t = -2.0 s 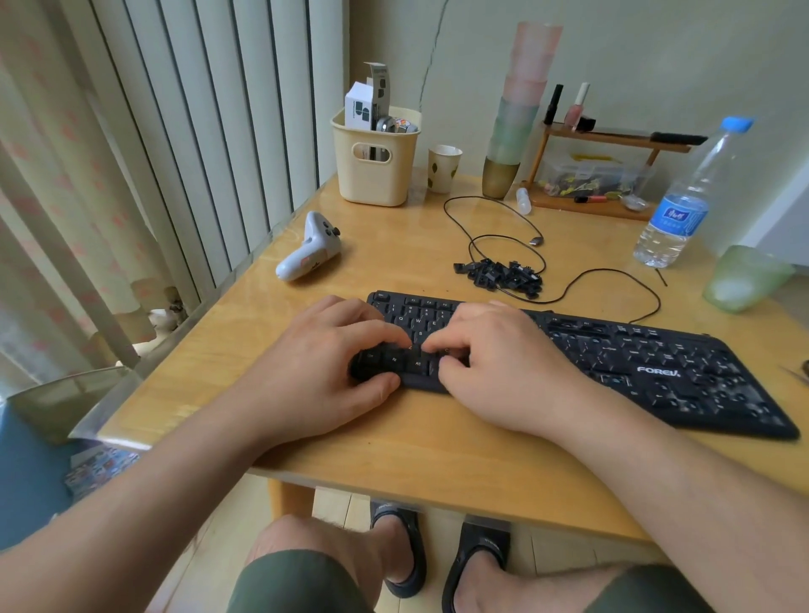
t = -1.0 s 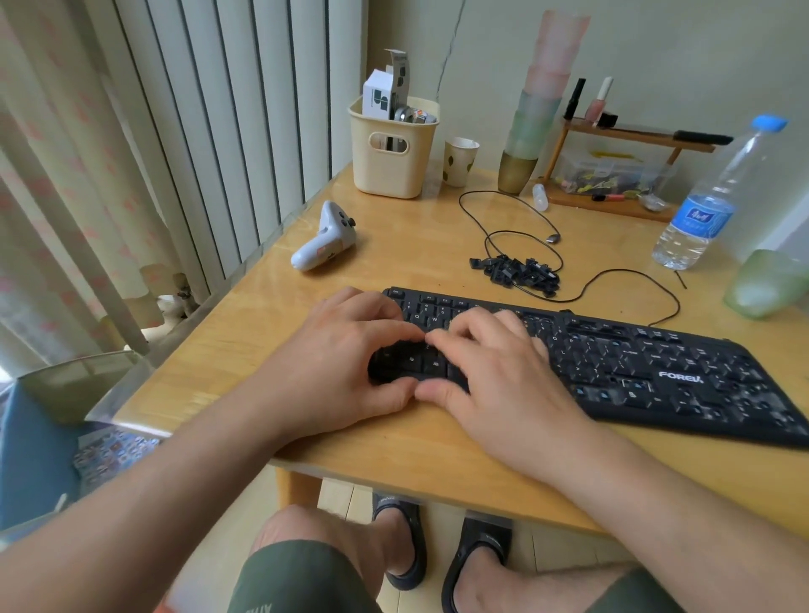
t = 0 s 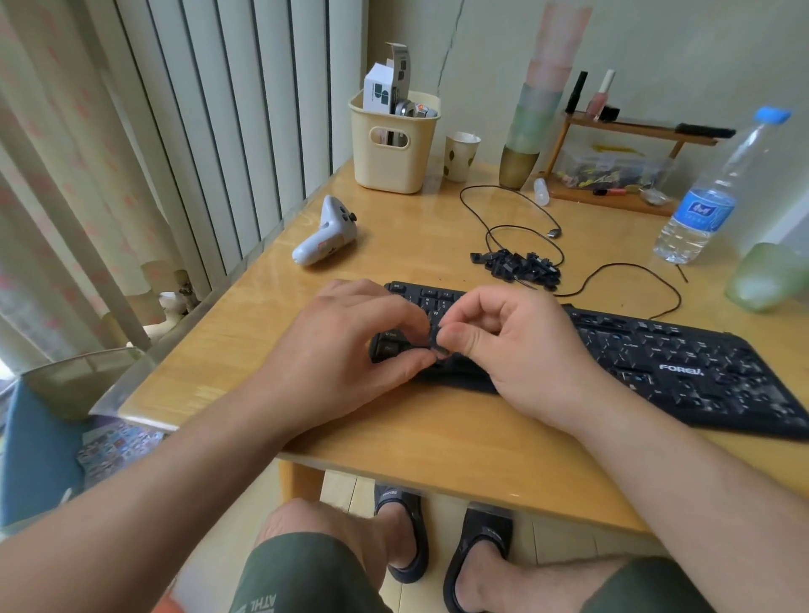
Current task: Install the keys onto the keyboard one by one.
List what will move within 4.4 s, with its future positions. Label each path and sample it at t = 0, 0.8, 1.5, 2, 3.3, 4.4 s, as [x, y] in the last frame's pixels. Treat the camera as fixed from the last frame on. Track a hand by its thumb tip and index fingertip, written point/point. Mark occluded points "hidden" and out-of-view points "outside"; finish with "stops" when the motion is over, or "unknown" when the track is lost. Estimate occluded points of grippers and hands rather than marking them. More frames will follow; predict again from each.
small black keycap: [436, 346] [436, 338] [424, 349] [429, 363] [438, 360] hidden
left hand: [429, 354]/[423, 334] [425, 346]/[418, 321] [389, 333]/[410, 305] [429, 357]/[434, 353] [414, 367]/[436, 338] [560, 291]/[592, 294]
right hand: [435, 330]/[443, 335] [437, 349]/[428, 328] [429, 358]/[436, 356] [432, 361]/[435, 366] [449, 385]/[446, 352] [625, 266]/[601, 269]

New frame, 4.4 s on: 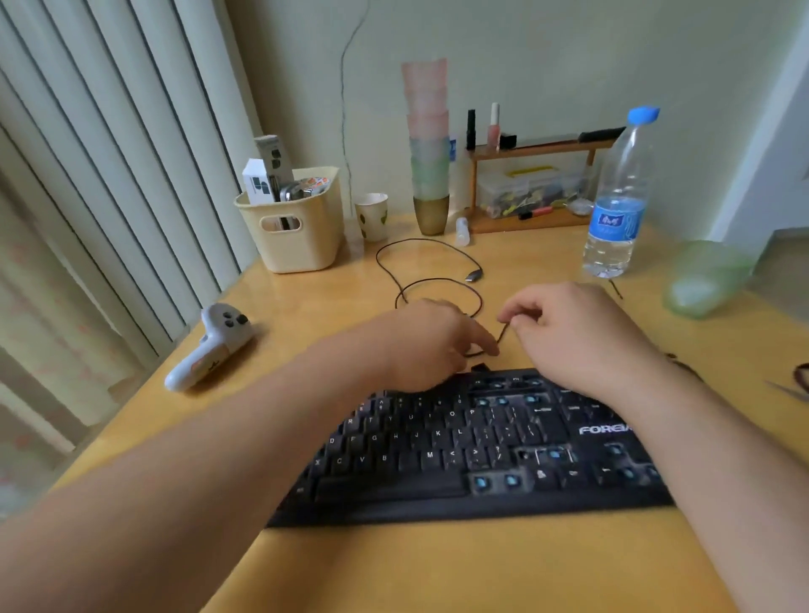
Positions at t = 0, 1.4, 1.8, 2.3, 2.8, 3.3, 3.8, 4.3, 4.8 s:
small black keycap: hidden [459, 317] [458, 319] [454, 332] [454, 324] [459, 336] [639, 355] [730, 403] [673, 417]
left hand: [461, 355]/[499, 349] [443, 315]/[454, 351] [443, 325]/[457, 349] [445, 323]/[437, 366] [404, 277]/[419, 290] [412, 339]/[419, 346] [578, 341]/[581, 357] [613, 391]/[637, 397] [624, 411]/[662, 406]
right hand: [520, 314]/[496, 322] [454, 337]/[447, 302] [462, 334]/[455, 314] [454, 349]/[444, 321] [455, 339]/[451, 320] [458, 351]/[457, 332] [638, 376]/[618, 350] [724, 421]/[723, 399] [672, 430]/[663, 412]

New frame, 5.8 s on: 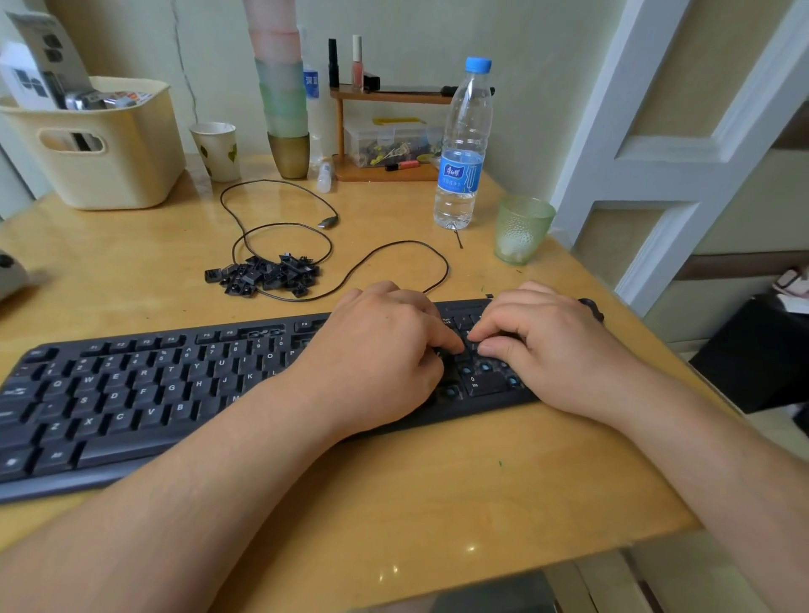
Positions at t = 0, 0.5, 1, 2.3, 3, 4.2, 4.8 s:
left hand: [433, 346]/[470, 337] [431, 346]/[471, 335] [430, 348]/[469, 337] [451, 358]/[485, 332] [441, 351]/[468, 338] [291, 279]/[295, 302] [285, 286]/[291, 262]
right hand: [480, 345]/[472, 343] [485, 351]/[481, 351] [492, 342]/[487, 341] [515, 363]/[488, 348] [504, 356]/[477, 345] [303, 279]/[309, 285] [289, 269]/[292, 265]

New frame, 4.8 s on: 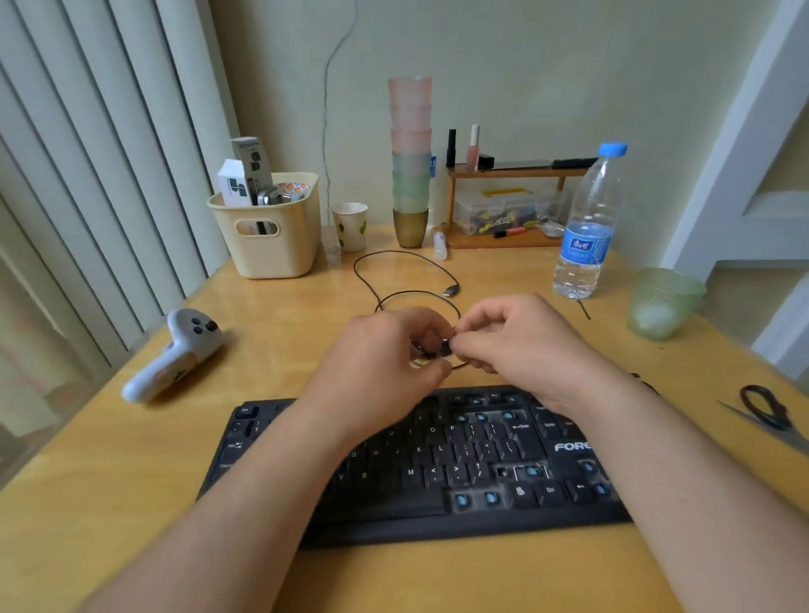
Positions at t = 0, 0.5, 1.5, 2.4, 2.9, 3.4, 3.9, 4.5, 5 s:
small black keycap: [446, 345] [468, 344] [452, 331] [508, 397] stops
left hand: [447, 364]/[453, 342] [463, 353]/[461, 341] [443, 334]/[437, 325] [436, 386]/[460, 378] [431, 385]/[462, 376] [429, 387]/[462, 381] [424, 387]/[463, 378] [411, 380]/[457, 377] [398, 374]/[441, 373]
right hand: [448, 347]/[452, 344] [466, 333]/[462, 345] [457, 337]/[449, 325] [507, 403]/[510, 397] [507, 402]/[514, 397] [509, 400]/[512, 401] [504, 385]/[518, 381] [446, 344]/[450, 345] [421, 341]/[439, 330]

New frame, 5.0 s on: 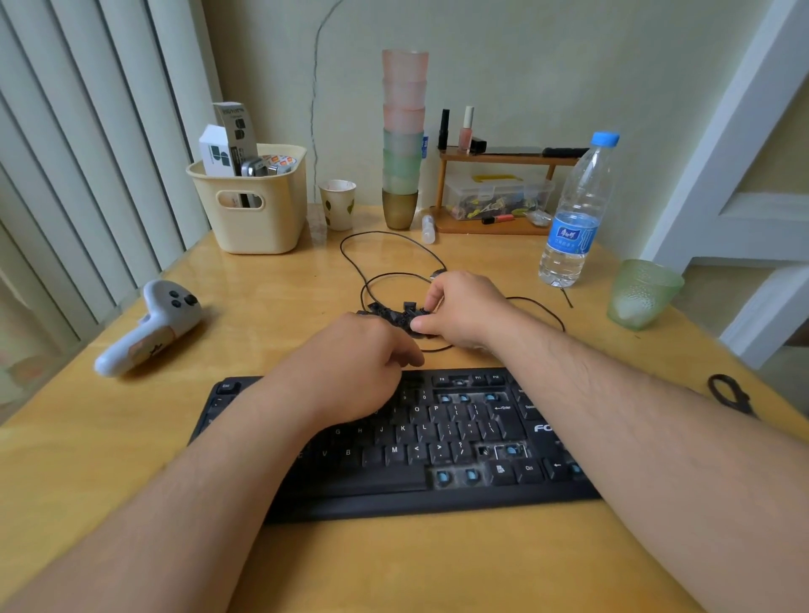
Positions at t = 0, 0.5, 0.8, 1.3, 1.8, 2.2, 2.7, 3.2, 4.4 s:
long black Enter keycap: hidden [432, 317] [448, 328] [446, 330] [438, 331] [455, 349] [724, 443] [677, 446] [687, 463]
left hand: [384, 354]/[426, 354] [418, 325]/[408, 308] [434, 335]/[431, 328] [430, 335]/[433, 325] [424, 332]/[426, 307] [451, 347]/[460, 330] [576, 431]/[591, 410] [625, 435]/[659, 425] [685, 478]/[696, 447]
right hand: [407, 323]/[426, 312] [444, 307]/[426, 317] [457, 330]/[442, 315] [447, 342]/[444, 325] [443, 354]/[429, 315] [454, 368]/[445, 337] [733, 480]/[703, 427] [686, 470]/[660, 425] [681, 472]/[666, 435]

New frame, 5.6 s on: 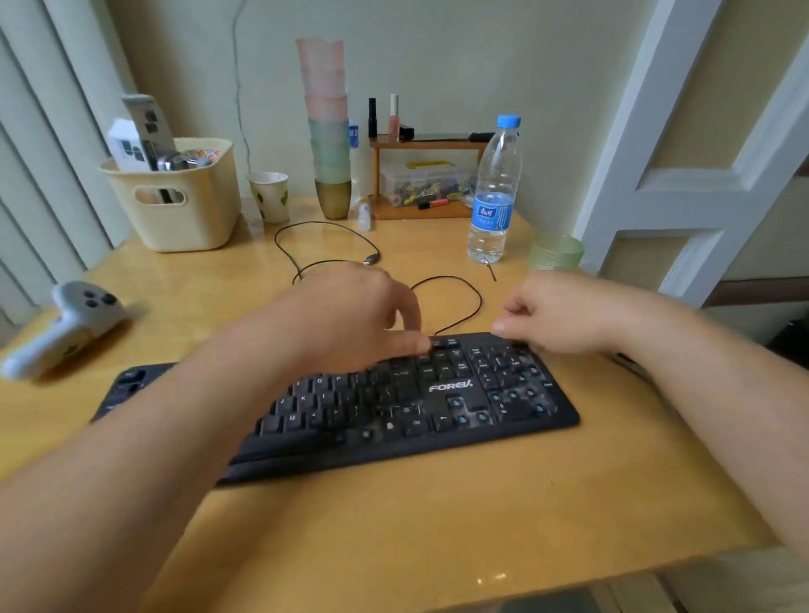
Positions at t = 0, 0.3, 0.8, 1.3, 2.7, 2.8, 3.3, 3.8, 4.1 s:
long black keycap: hidden hidden [318, 295] [343, 279] [335, 286] [335, 289] [466, 300] [538, 361] [535, 364]
left hand: [432, 341]/[417, 333] [259, 300]/[284, 306] [314, 305]/[316, 284] [351, 304]/[349, 246] [333, 289]/[336, 288] [330, 288]/[336, 289] [378, 304]/[388, 301] [478, 337]/[519, 337] [473, 355]/[524, 350]
right hand: [492, 330]/[521, 344] [333, 312]/[319, 309] [324, 293]/[318, 276] [352, 290]/[335, 251] [335, 308]/[325, 264] [335, 311]/[326, 275] [470, 319]/[461, 295] [550, 377]/[528, 361] [549, 379]/[524, 363]

